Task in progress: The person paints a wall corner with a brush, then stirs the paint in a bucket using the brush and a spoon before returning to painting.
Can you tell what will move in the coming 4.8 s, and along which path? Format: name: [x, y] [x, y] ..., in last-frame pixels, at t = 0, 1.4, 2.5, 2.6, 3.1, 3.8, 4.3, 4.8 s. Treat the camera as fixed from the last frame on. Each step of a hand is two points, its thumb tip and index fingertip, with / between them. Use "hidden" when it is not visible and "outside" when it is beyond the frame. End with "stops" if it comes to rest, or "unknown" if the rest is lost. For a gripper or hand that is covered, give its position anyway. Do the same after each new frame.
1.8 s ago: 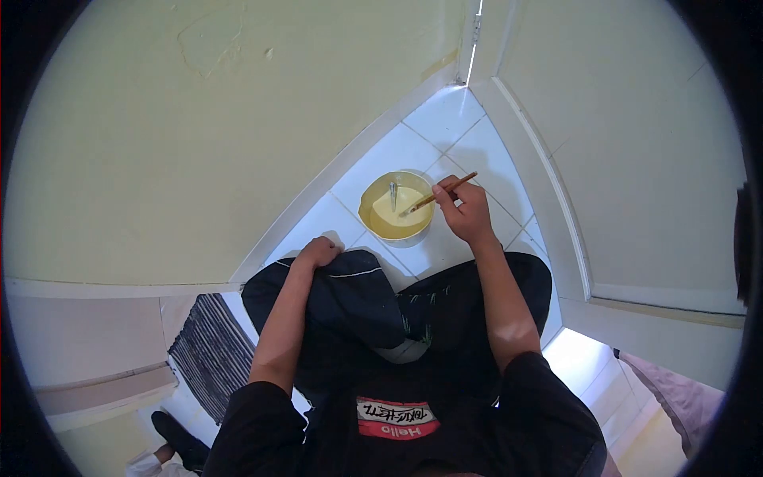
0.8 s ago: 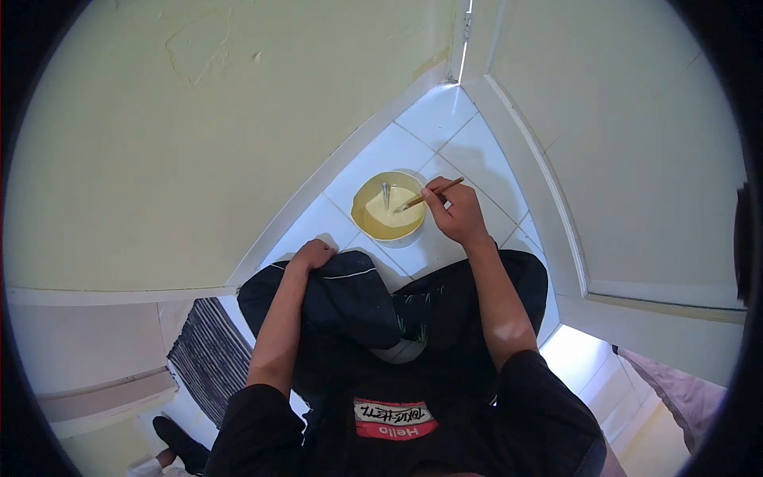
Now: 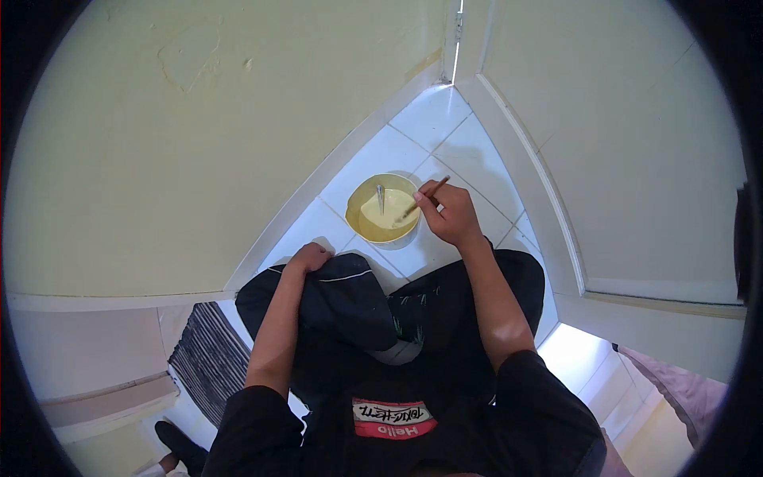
thin wooden paintbrush: [423, 199] [456, 185] [455, 186] [453, 188] [442, 193] [435, 200] stops
right hand: [418, 197]/[423, 201] [457, 178]/[452, 182] [451, 180]/[452, 186] [449, 181]/[452, 188] [430, 189]/[437, 192] [420, 195]/[434, 204] stops

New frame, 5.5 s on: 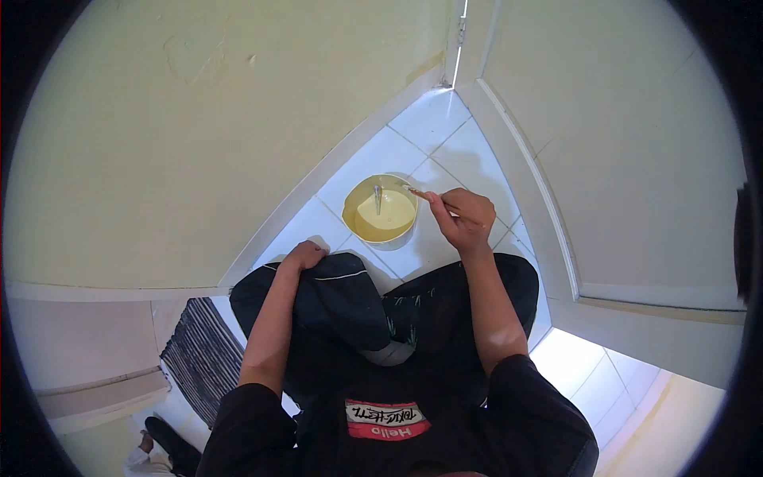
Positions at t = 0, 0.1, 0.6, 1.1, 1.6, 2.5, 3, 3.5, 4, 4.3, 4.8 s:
thin wooden paintbrush: [440, 204] [449, 199] [475, 159] [474, 120] [470, 103] [451, 108] stops
left hand: [327, 252]/[320, 256] [326, 252]/[319, 253] [331, 245]/[321, 220] [343, 247]/[331, 214] [339, 241]/[332, 248] [332, 242]/[324, 249] [335, 239]/[325, 249] [333, 239]/[325, 249] stops
right hand: [430, 193]/[441, 204] [439, 190]/[445, 196] [508, 160]/[500, 166] [482, 120]/[480, 123] [478, 105]/[475, 108] [459, 108]/[457, 112] stops

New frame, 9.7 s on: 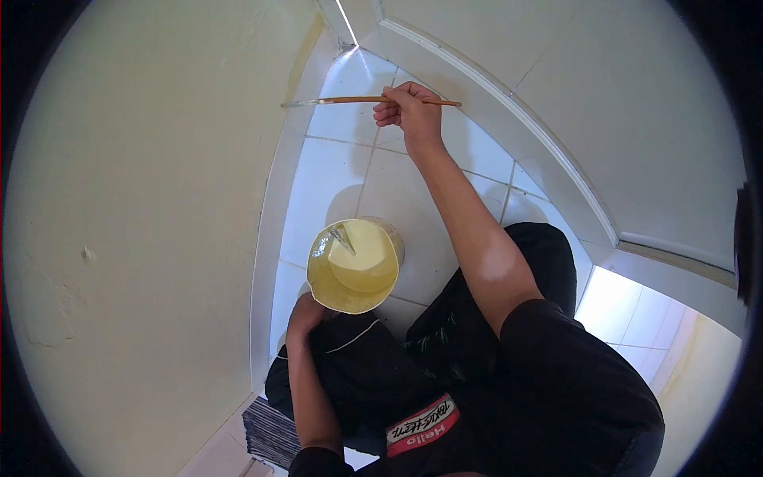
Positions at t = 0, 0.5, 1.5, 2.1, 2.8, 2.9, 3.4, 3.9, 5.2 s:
right hand: [387, 86]/[388, 96] [388, 84]/[387, 94] [386, 86]/[387, 97] [389, 85]/[388, 98] [383, 88]/[384, 101] [382, 89]/[384, 103] [376, 93]/[377, 107] [376, 98]/[375, 104] [371, 94]/[370, 104]

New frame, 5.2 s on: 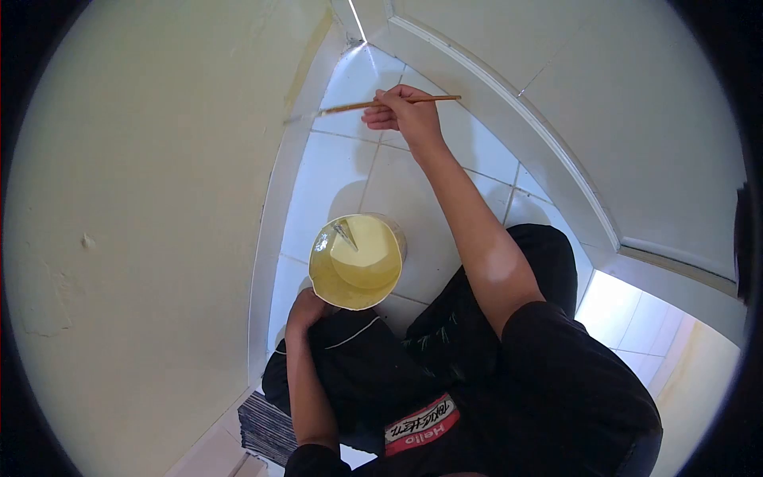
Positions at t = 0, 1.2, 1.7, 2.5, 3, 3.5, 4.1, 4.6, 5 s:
thin wooden paintbrush: [373, 104] [424, 166] [449, 316] [414, 312] [411, 316] [412, 314] [411, 308] [410, 313] [412, 307]
right hand: [380, 90]/[379, 100] [473, 134]/[445, 149] [459, 313]/[449, 307] [409, 314]/[408, 305] [405, 319]/[405, 310] [407, 316]/[405, 308] [408, 310]/[407, 302] [409, 317]/[406, 309] [409, 308]/[407, 302]

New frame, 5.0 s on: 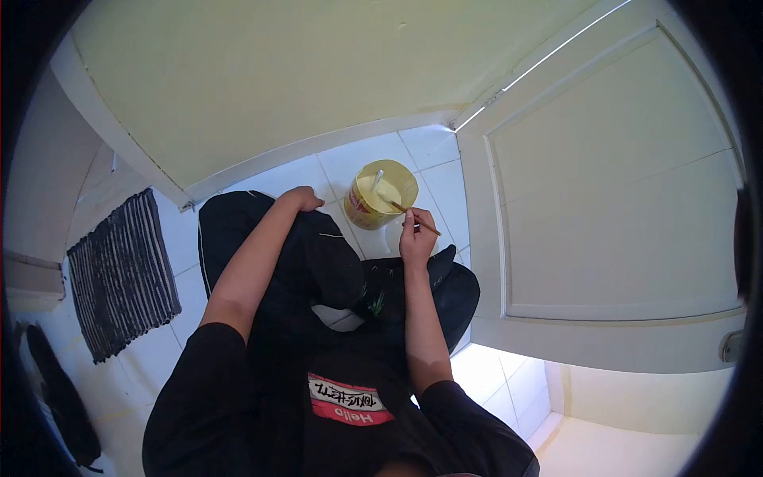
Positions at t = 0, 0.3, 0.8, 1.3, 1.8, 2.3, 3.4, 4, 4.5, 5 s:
thin wooden paintbrush: [410, 215] [412, 213] [412, 215] [411, 214] [411, 213] [412, 213] [409, 187] [408, 185] [418, 192] [426, 190]
left hand: [324, 205]/[309, 203] [324, 205]/[308, 203] [326, 204]/[307, 205] [326, 203]/[306, 205] [325, 203]/[306, 204] [327, 204]/[305, 206] [332, 201]/[314, 203] [330, 198]/[320, 198] stops
right hand: [411, 212]/[408, 212] [411, 211]/[408, 212] [410, 211]/[407, 212] [411, 212]/[409, 212] [412, 211]/[410, 211] [410, 210]/[408, 209] [404, 181]/[406, 184] [405, 180]/[403, 184] [426, 186]/[420, 189] [443, 185]/[435, 188]

